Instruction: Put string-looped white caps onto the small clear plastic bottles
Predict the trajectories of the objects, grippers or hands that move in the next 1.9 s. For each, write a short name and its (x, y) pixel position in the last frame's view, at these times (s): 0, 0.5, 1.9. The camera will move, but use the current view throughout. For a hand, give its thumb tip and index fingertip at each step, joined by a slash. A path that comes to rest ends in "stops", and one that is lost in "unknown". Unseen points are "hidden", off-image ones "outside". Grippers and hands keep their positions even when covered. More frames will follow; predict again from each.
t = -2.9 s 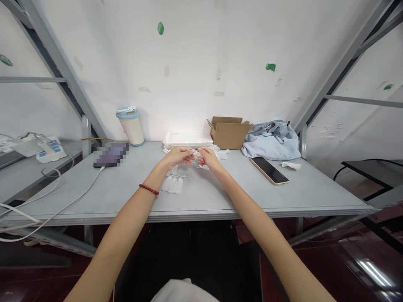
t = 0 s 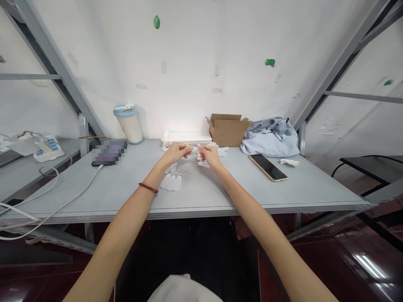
small white string-looped cap piece: (195, 150) (195, 147) (180, 149)
left hand: (195, 148)/(191, 154) (189, 146)/(189, 149) (170, 153)/(174, 151)
right hand: (197, 144)/(202, 155) (201, 142)/(203, 151) (188, 156)/(186, 157)

